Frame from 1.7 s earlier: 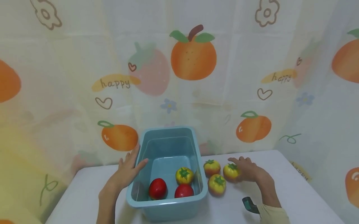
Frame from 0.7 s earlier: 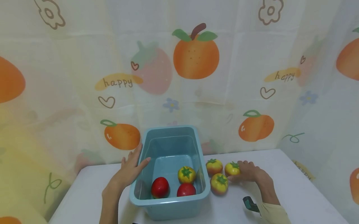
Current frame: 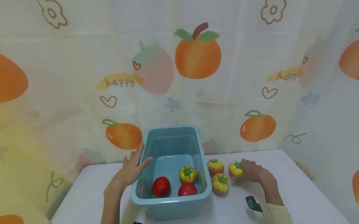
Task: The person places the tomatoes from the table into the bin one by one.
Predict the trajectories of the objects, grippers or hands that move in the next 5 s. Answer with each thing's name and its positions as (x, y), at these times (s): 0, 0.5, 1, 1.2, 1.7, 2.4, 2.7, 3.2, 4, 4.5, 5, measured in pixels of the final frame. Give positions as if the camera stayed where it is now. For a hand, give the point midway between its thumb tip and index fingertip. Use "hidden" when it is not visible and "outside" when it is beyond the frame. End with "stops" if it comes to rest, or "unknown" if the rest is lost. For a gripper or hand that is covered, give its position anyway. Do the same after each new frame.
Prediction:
yellow-red tomato with green stem: (236, 169) (237, 167) (231, 157) (230, 152) (216, 146) (176, 180) stops
right hand: (233, 172) (233, 167) (225, 160) (223, 154) (210, 145) (195, 152) (202, 149) (209, 150) (218, 171) (215, 180) (217, 185)

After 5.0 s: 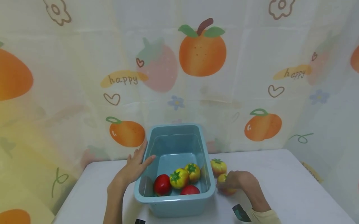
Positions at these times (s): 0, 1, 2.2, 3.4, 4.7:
yellow-red tomato with green stem: (226, 184) (232, 166) (213, 153) (184, 154) (184, 154)
right hand: (221, 184) (228, 167) (207, 152) (211, 149) (216, 160)

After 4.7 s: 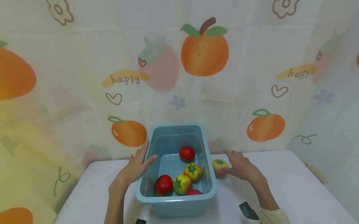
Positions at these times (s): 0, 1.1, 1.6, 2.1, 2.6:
yellow-red tomato with green stem: (220, 168) (219, 167) (220, 163) (218, 144) (211, 144)
right hand: (218, 161) (215, 168) (217, 164) (214, 145) (206, 146)

